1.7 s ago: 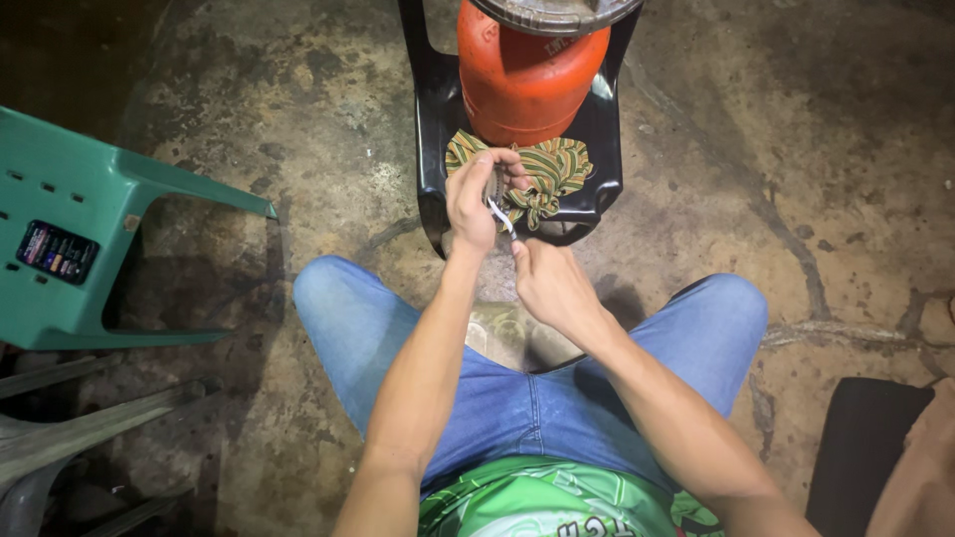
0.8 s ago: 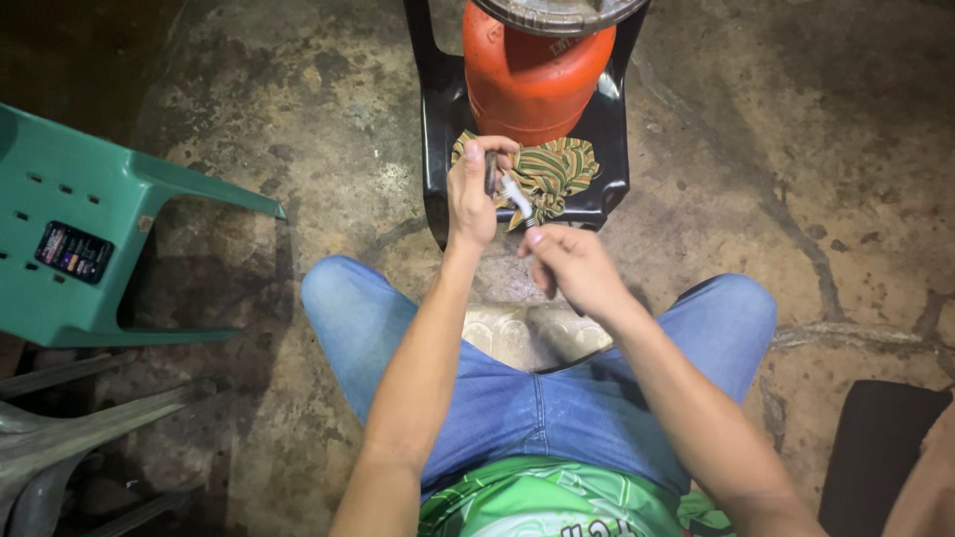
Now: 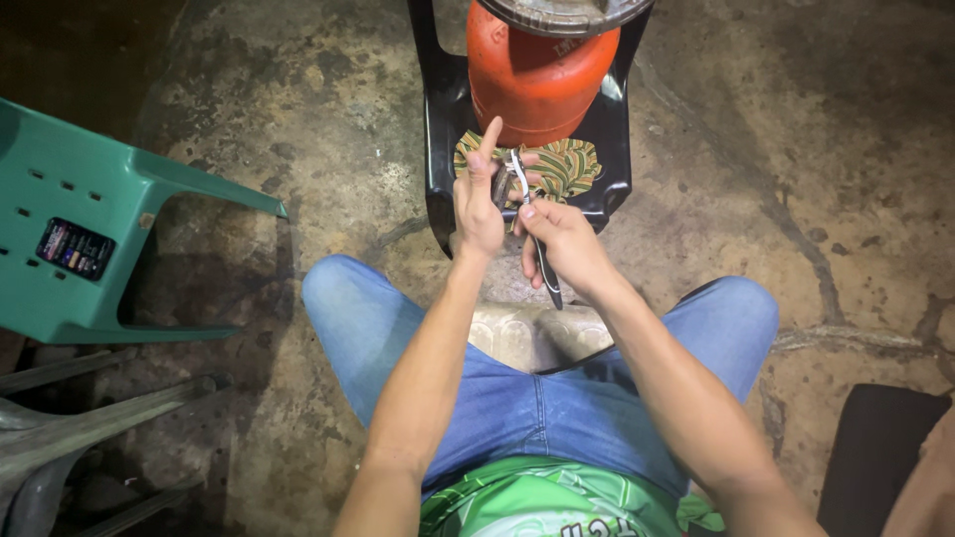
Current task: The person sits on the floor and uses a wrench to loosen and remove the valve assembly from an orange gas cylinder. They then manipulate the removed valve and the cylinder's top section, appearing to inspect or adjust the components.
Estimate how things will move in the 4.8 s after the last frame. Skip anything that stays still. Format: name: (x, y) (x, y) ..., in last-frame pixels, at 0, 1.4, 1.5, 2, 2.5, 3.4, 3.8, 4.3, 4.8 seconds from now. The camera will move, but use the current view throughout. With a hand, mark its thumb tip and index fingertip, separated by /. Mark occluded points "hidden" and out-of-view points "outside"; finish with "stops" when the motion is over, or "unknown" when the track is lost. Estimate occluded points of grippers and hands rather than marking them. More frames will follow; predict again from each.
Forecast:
black and white toothbrush: (533, 227) (511, 243) (513, 240) (578, 216) (646, 157) (636, 140) (644, 130) (661, 61) (668, 63)
small round burner cap: (501, 183) (499, 193) (504, 195) (539, 196) (607, 152) (586, 138) stops
round metal stove top with valve: (563, 7) (563, 7) (563, 7) (563, 7) (563, 7) (563, 7) (563, 7) outside outside
left hand: (467, 158)/(499, 123) (470, 156)/(495, 169) (471, 155)/(501, 171) (516, 159)/(550, 159) (573, 184)/(563, 161) (568, 185)/(567, 152) (557, 174)/(555, 171) outside (494, 48)/(501, 63)
right hand: (526, 204)/(518, 234) (506, 253)/(511, 267) (511, 250)/(514, 252) (564, 207)/(559, 221) (630, 143)/(625, 151) (619, 138)/(620, 132) (634, 117)/(624, 119) (644, 42)/(640, 56) (652, 39)/(648, 30)

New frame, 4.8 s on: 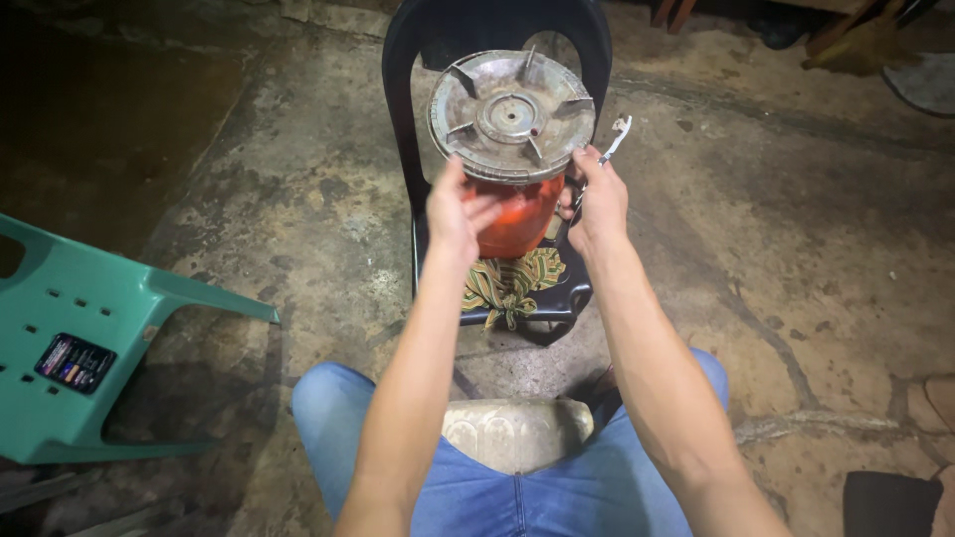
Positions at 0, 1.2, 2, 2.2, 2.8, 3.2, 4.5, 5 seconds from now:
left hand: (453, 158)/(461, 168) (442, 160)/(466, 171) (477, 170)/(483, 178) (443, 154)/(455, 154) (390, 138)/(398, 141) (469, 152)/(475, 165) (482, 166)/(482, 186) (423, 150)/(432, 165)
right hand: (581, 149)/(580, 142) (593, 151)/(583, 155) (570, 153)/(563, 160) (577, 152)/(571, 156) (597, 152)/(583, 152) (612, 142)/(592, 153) (611, 129)/(582, 143) (611, 129)/(583, 144)

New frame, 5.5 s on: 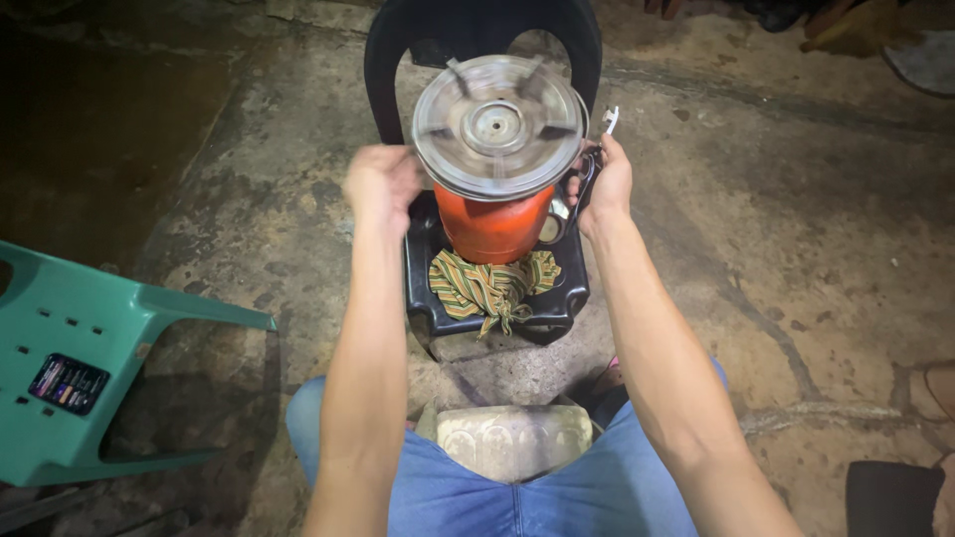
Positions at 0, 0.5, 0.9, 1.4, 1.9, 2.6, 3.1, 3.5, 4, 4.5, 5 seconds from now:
black and white toothbrush: (595, 161) (595, 155) (591, 156) (585, 162) (571, 176) (530, 234) (597, 161) (592, 173) (592, 198) (600, 162) (600, 163)
left hand: (389, 143)/(395, 140) (426, 147)/(433, 148) (456, 206)/(449, 188) (509, 190)/(467, 164) (505, 177)/(447, 167) (496, 178)/(452, 171) (502, 179)/(449, 168) stops
right hand: (611, 135)/(583, 148) (602, 131)/(578, 146) (572, 132)/(564, 146) (563, 145)/(555, 149) (551, 159)/(540, 176) (528, 171)/(525, 189) (570, 151)/(565, 172) (566, 159)/(569, 184) (563, 209)/(559, 212) (562, 150)/(572, 171) (570, 151)/(571, 173)

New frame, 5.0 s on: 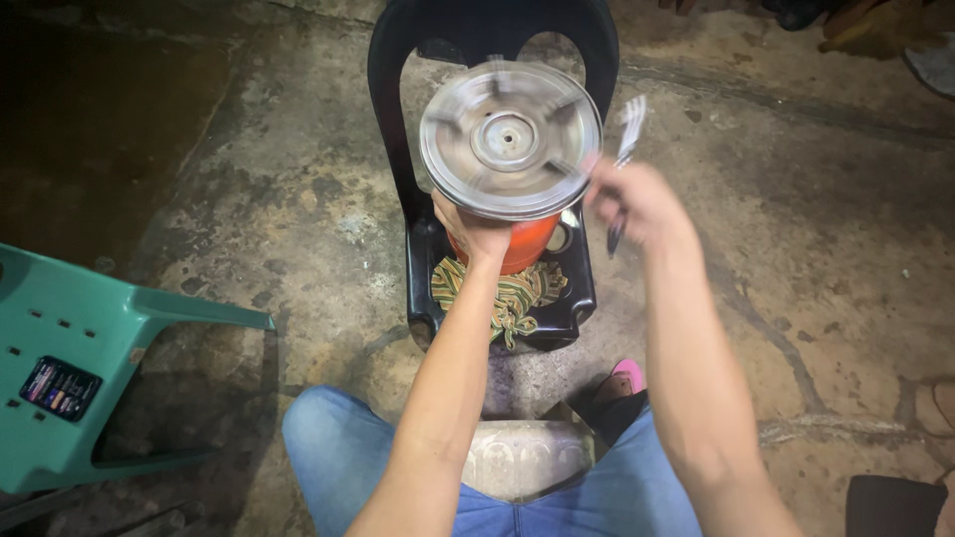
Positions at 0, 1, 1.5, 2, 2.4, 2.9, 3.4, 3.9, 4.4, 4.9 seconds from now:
black and white toothbrush: (621, 167) (684, 120) (642, 123) (629, 155) (658, 129) (575, 220) (677, 162) (606, 212) (608, 205) (614, 199)
left hand: (514, 188)/(456, 166) (516, 188)/(465, 168) (511, 193)/(485, 172) (522, 197)/(477, 167) (509, 208)/(457, 164) (454, 186)/(455, 171) (392, 133)/(420, 124) (488, 192)/(501, 191) (428, 155)/(445, 158) (421, 175)/(436, 170)
right hand: (589, 154)/(589, 177) (640, 115)/(664, 97) (595, 140)/(608, 118) (580, 164)/(586, 140) (621, 133)/(639, 115) (519, 230)/(549, 185) (645, 165)/(665, 153) (589, 186)/(578, 198) (589, 170)/(589, 193) (604, 166)/(587, 177)

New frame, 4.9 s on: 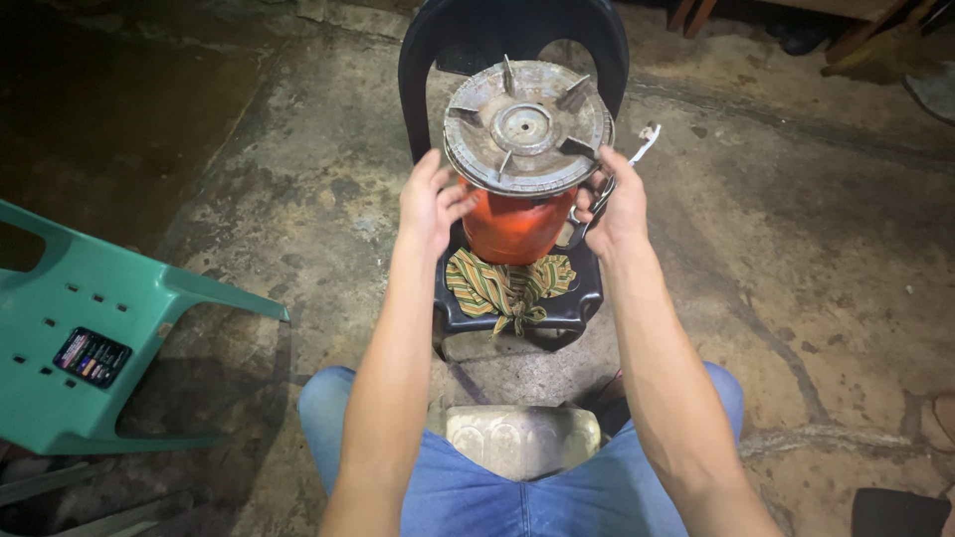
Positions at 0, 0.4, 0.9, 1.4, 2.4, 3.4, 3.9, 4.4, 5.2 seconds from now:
black and white toothbrush: (616, 179) (614, 172) (619, 172) (607, 180) (605, 187) (549, 267) (548, 282) (588, 299) (539, 314)
round metal stove top with valve: (527, 127) (535, 124) (530, 126) (529, 126) (514, 152) (469, 263) (460, 275) (492, 286) (504, 302)
left hand: (437, 154)/(451, 152) (509, 193)/(515, 196) (463, 158)/(476, 162) (433, 147)/(442, 142) (474, 199)/(463, 180) (410, 291)/(442, 276) (407, 302)/(437, 283) (386, 313)/(444, 286) (473, 320)/(459, 298)
right hand: (607, 147)/(591, 158) (592, 154)/(595, 162) (600, 150)/(599, 158) (596, 153)/(589, 174) (581, 179)/(581, 183) (533, 272)/(536, 274) (530, 283)/(536, 286) (564, 295)/(567, 294) (538, 324)/(536, 293)

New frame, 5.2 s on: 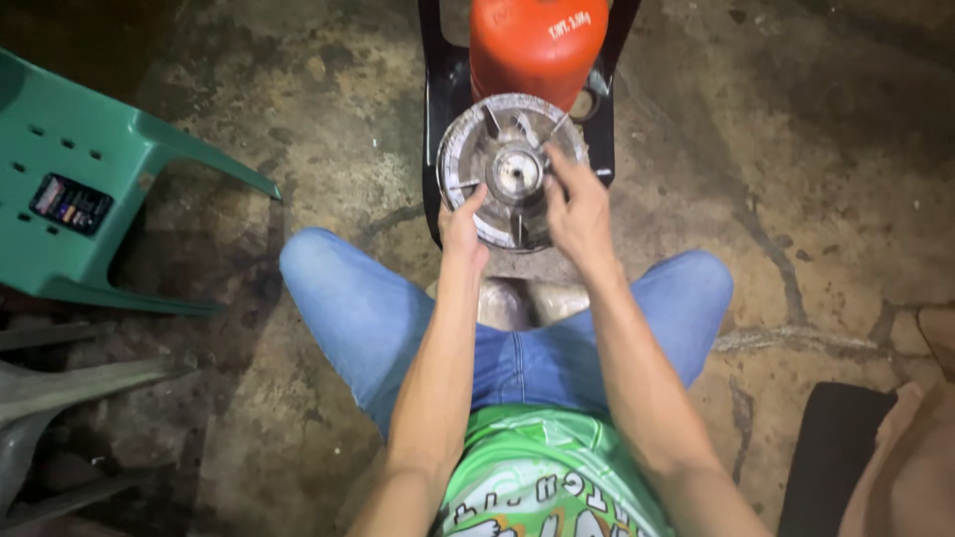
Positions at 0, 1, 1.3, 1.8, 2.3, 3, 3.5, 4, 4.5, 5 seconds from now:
black and white toothbrush: (554, 173) (523, 186) (546, 161) (550, 159) (544, 172) (555, 164) (562, 175) (581, 174) (591, 181) (591, 125)
round metal stove top with valve: (515, 173) (520, 161) (519, 161) (521, 171) (517, 174) (509, 168) (507, 176) (501, 161) (505, 131) (477, 153)
left hand: (482, 189)/(468, 169) (480, 188)/(471, 163) (477, 187)/(468, 160) (480, 192)/(472, 161) (474, 196)/(471, 164) (463, 193)/(457, 164) (460, 195)/(456, 165) (449, 186)/(438, 168) (478, 188)/(503, 163) (476, 213)/(498, 198)
right hand: (552, 183)/(553, 151) (537, 189)/(536, 176) (553, 173)/(553, 152) (552, 181)/(548, 155) (556, 195)/(542, 169) (572, 194)/(555, 170) (580, 199)/(562, 178) (589, 184)/(586, 171) (595, 185)/(582, 177) (600, 151)/(606, 130)

